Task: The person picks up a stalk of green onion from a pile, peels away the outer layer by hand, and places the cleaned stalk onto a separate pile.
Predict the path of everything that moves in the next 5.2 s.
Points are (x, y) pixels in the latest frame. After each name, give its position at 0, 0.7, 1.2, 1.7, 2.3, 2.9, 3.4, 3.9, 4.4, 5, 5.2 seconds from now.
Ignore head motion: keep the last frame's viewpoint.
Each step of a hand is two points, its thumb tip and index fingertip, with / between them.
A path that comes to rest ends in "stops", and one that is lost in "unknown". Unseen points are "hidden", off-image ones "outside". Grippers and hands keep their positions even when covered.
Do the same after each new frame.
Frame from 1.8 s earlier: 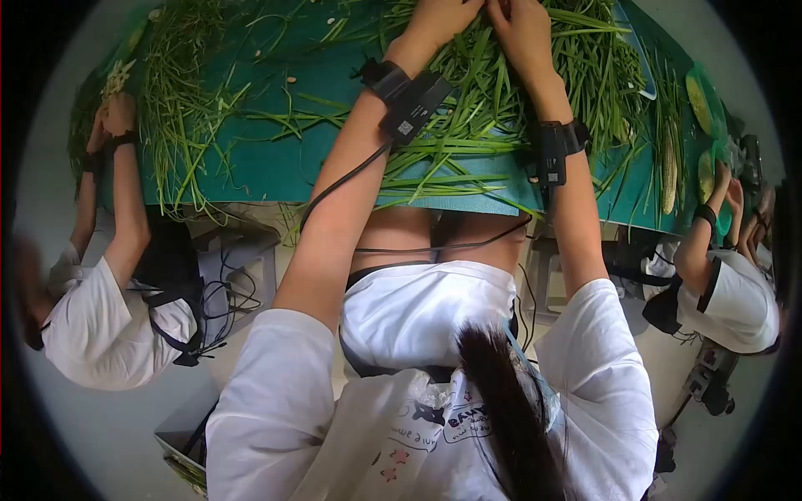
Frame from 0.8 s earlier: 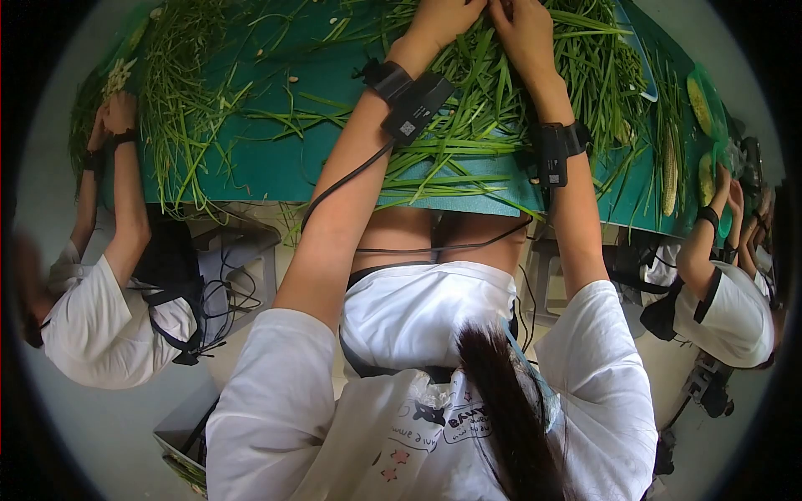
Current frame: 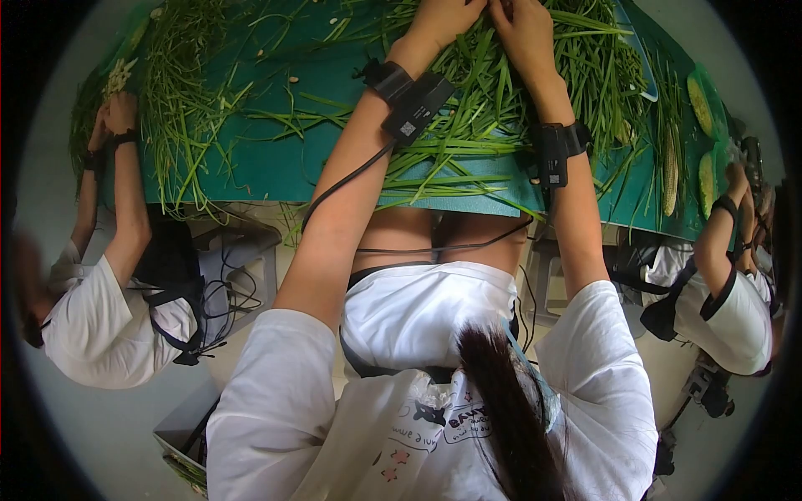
green onion stalk: hidden hidden hidden (502, 14) (501, 24) (466, 76) (476, 77) stops
left hand: outside outside outside (479, 1)/(474, 16) (474, 30)/(482, 19) (448, 70)/(466, 72) (450, 68)/(467, 62) stops
right hand: outside outside outside outside outside (501, 82)/(457, 71) (489, 117)/(479, 118) (483, 108)/(487, 115) (474, 88)/(473, 107) (475, 47)/(462, 59) (476, 41)/(470, 54)

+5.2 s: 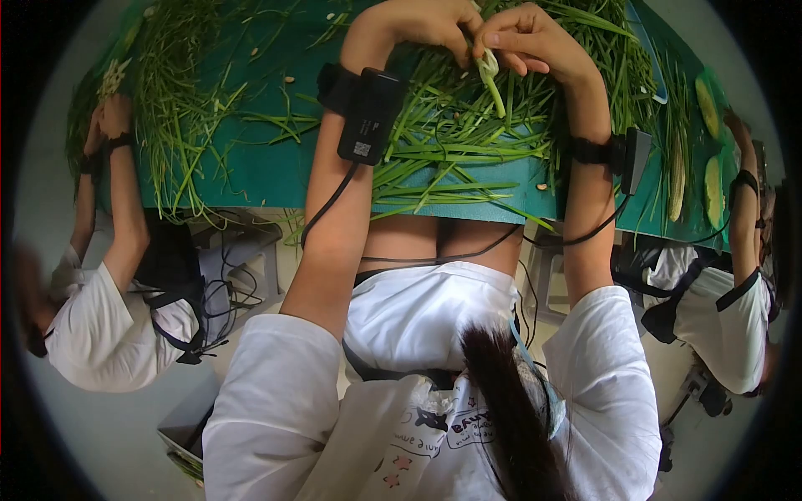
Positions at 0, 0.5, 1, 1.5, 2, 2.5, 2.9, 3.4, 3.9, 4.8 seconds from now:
green onion stalk: (487, 73) (513, 28) outside outside outside outside (484, 2) (457, 27) (476, 26) outside
left hand: (462, 63)/(472, 60) (503, 55)/(497, 56) (506, 7)/(497, 20) (522, 9)/(512, 18) outside outside outside outside outside outside
right hand: (485, 40)/(478, 53) outside/(507, 14) outside outside outside outside outside (467, 43)/(455, 44) (473, 46)/(465, 41) outside

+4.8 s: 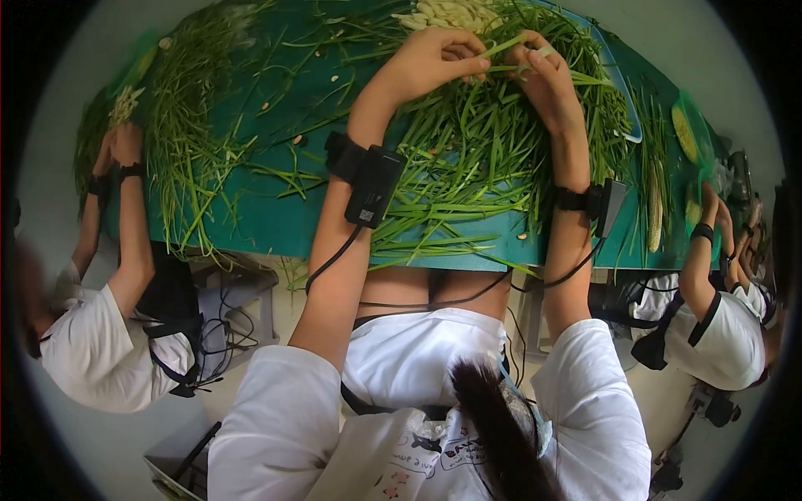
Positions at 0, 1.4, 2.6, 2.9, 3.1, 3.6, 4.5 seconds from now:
green onion stalk: (499, 49) (493, 38) (481, 53) (479, 51) stops
left hand: (490, 67)/(486, 61) (477, 59)/(475, 48) (495, 95)/(509, 80) (499, 99)/(502, 88) (495, 92)/(496, 86) (490, 78)/(492, 69) (487, 81)/(487, 79)
right hand: (534, 52)/(520, 41) (522, 48)/(510, 41) (535, 47)/(521, 47) (524, 48)/(510, 50) (525, 48)/(510, 50) (527, 47)/(502, 50) (506, 58)/(496, 60)

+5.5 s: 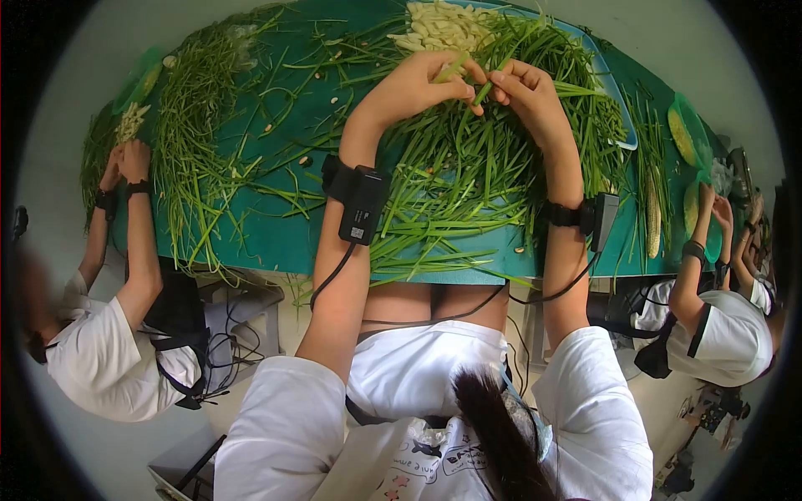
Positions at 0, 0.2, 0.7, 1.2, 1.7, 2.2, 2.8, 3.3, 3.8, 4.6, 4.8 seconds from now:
left hand: (477, 95)/(482, 85) (478, 99)/(488, 81) (481, 97)/(483, 93) (476, 89)/(475, 70) (480, 97)/(480, 74) (478, 93)/(485, 84) (476, 80)/(482, 84) (473, 75)/(473, 78) (474, 69)/(473, 61) (478, 80)/(477, 67) (482, 84)/(480, 67)

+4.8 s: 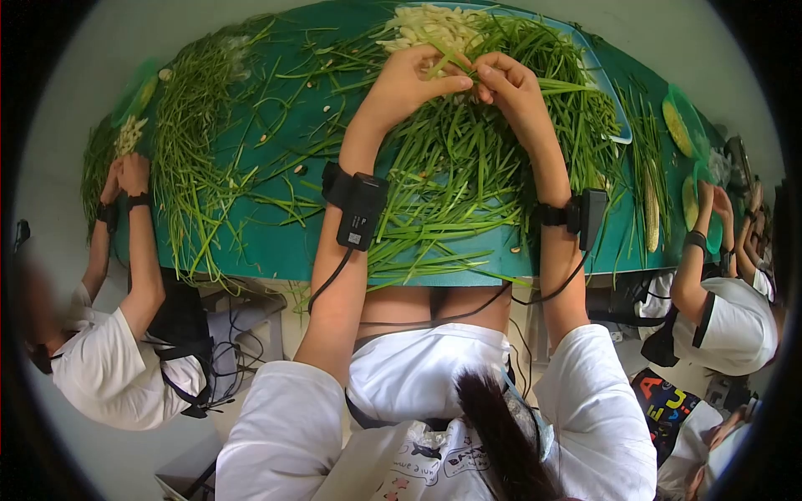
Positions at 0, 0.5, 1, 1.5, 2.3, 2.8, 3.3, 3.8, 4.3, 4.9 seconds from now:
left hand: (469, 86)/(467, 68) (471, 84)/(468, 64) (468, 82)/(465, 62) (471, 80)/(470, 63) (458, 67)/(464, 61) (463, 70)/(465, 63) (457, 68)/(455, 57) (455, 61)/(458, 54) (466, 79)/(462, 69) (467, 79)/(466, 84)
right hand: (482, 67)/(473, 71) (480, 68)/(474, 64) (475, 78)/(473, 62) (473, 76)/(472, 62) (472, 74)/(473, 64) (469, 73)/(473, 67) (467, 75)/(478, 75) (461, 78)/(473, 84) (474, 68)/(475, 80) (480, 63)/(473, 75)

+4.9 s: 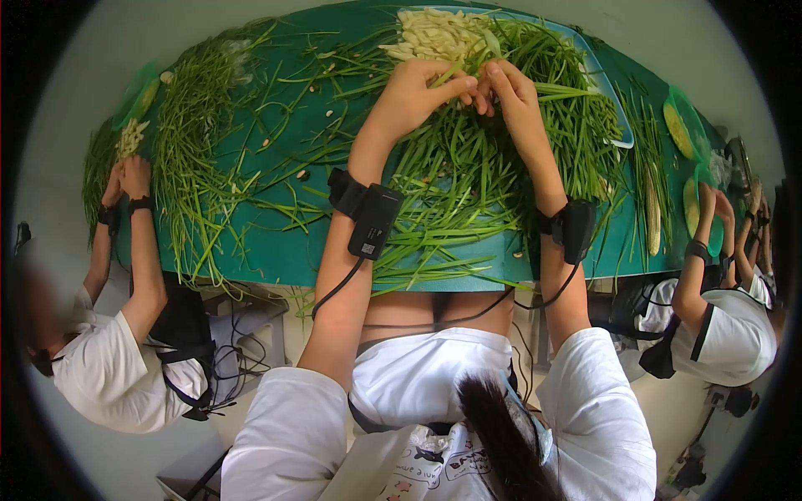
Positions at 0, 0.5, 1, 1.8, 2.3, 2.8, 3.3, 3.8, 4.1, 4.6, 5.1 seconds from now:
left hand: (470, 85)/(469, 90) (471, 83)/(467, 101) (469, 76)/(456, 97) (466, 72)/(448, 103) (466, 65)/(459, 78) (475, 92)/(470, 63) (473, 83)/(467, 70) (470, 79)/(464, 75) (467, 79)/(464, 77) (465, 77)/(458, 71) (451, 63)/(452, 55)
right hand: (483, 69)/(476, 81) (478, 76)/(474, 64) (479, 76)/(478, 72) (458, 91)/(469, 78) (469, 78)/(473, 85) (478, 70)/(472, 86) (487, 67)/(471, 86) (486, 66)/(474, 91) (484, 69)/(475, 95) (480, 69)/(476, 72) (486, 67)/(481, 78)

